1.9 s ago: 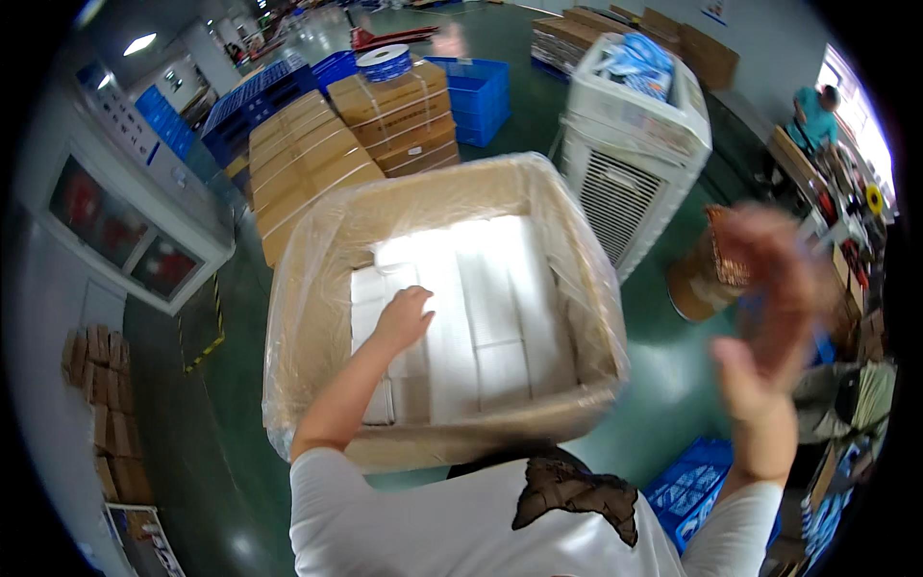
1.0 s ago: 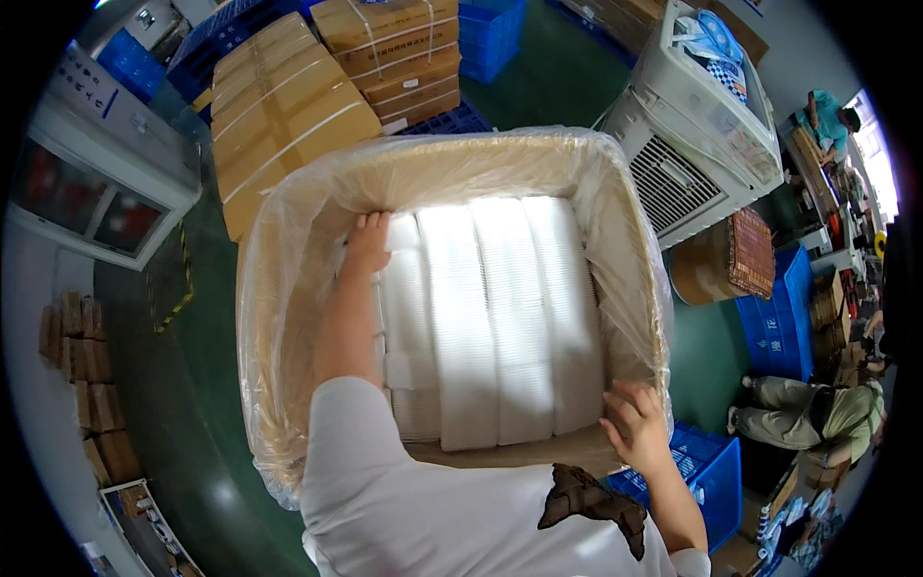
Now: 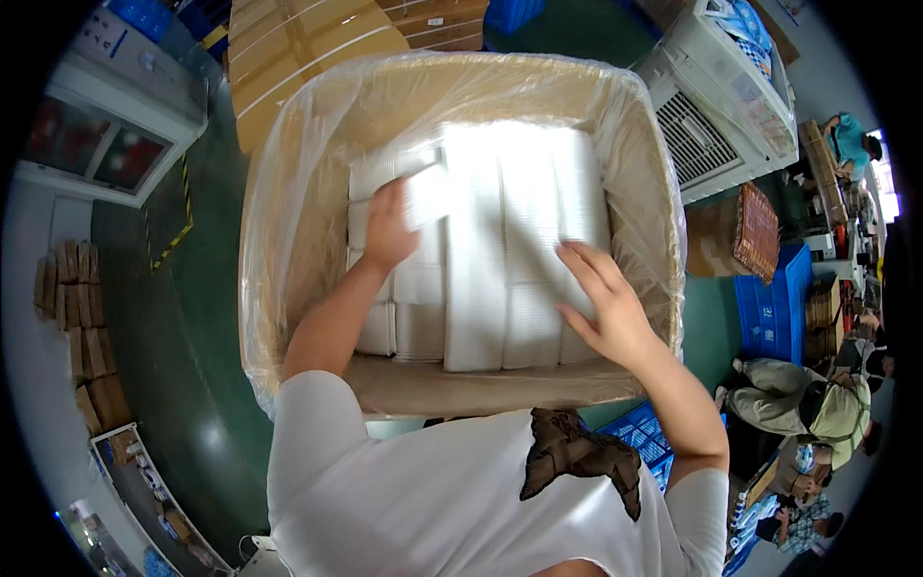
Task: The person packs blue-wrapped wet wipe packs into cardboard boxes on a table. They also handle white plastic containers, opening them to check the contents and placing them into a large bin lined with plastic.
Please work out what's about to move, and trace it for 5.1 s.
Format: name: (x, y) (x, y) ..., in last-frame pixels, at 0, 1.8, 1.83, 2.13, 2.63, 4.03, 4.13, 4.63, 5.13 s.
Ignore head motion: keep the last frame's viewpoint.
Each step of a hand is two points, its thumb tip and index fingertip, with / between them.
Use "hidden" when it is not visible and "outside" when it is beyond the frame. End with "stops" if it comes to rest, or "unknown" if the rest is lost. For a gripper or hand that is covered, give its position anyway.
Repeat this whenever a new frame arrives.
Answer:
stack of white plastic lids: (425, 196) (630, 331) (648, 338) (685, 413) (727, 398) (719, 397) (717, 397) (719, 401) (718, 428)
stack of white plastic lids: (473, 351) (473, 351) (473, 351) (473, 351) (473, 351) (464, 339) (464, 340) (447, 341) (448, 319)
left hand: (417, 219)/(407, 176) (590, 264)/(614, 263) (617, 275)/(640, 274) (702, 353)/(707, 352) (448, 371)/(484, 357) (444, 353)/(469, 322) (445, 348)/(472, 324) (421, 366)/(458, 327) (436, 347)/(453, 270)
right hand: (568, 305)/(565, 250) (646, 350)/(646, 323) (655, 361)/(653, 341) (677, 423)/(694, 413) (728, 424)/(726, 396) (719, 421)/(718, 399) (716, 421)/(716, 399) (720, 423)/(718, 403) (716, 444)/(716, 419)

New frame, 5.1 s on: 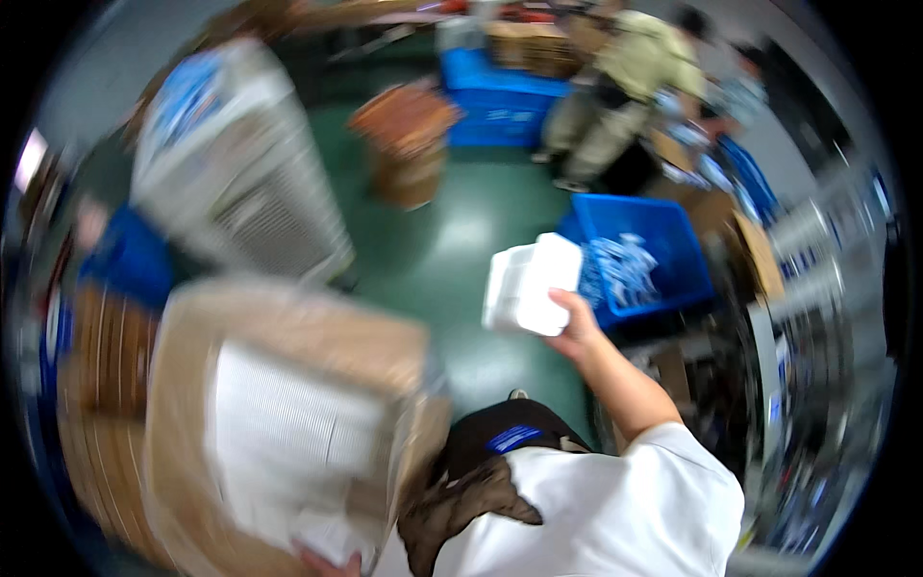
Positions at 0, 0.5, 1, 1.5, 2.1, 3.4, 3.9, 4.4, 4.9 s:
stack of white plastic lids: (534, 286) (781, 308) (863, 255) (874, 235) (868, 242) (847, 265) stops
stack of white plastic lids: (332, 537) (479, 245) (684, 226) (679, 209) (690, 190) (779, 364) (774, 354) (769, 351) (847, 235)
left hand: (358, 547)/(297, 517) (446, 279)/(448, 282) (662, 230)/(658, 232) (661, 214)/(656, 214) (675, 194)/(672, 195) (760, 360)/(782, 353) (753, 362)/(773, 324) (750, 366)/(769, 329) (699, 324)/(710, 330)
right hand: (552, 292)/(530, 276) (778, 312)/(787, 301) (850, 255)/(878, 267) unknown

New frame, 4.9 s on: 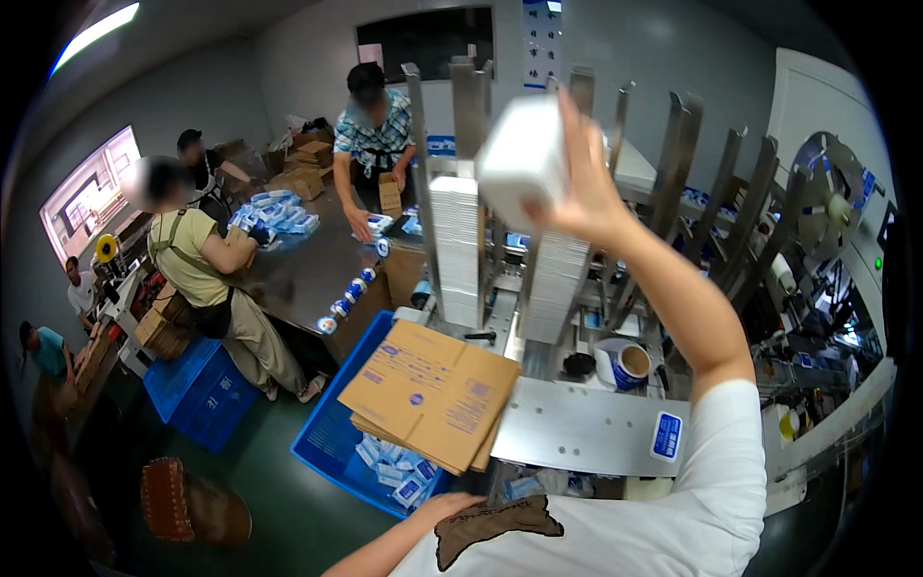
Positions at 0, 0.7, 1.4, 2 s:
stack of white plastic lids: (525, 159) (470, 160) (465, 127) (478, 145)
left hand: (466, 511)/(487, 496) (363, 523)/(368, 509) (383, 570)/(381, 555) (358, 537)/(360, 524)
right hand: (528, 210)/(565, 94) (475, 196)/(431, 125) (467, 107)/(461, 105) (475, 102)/(475, 98)

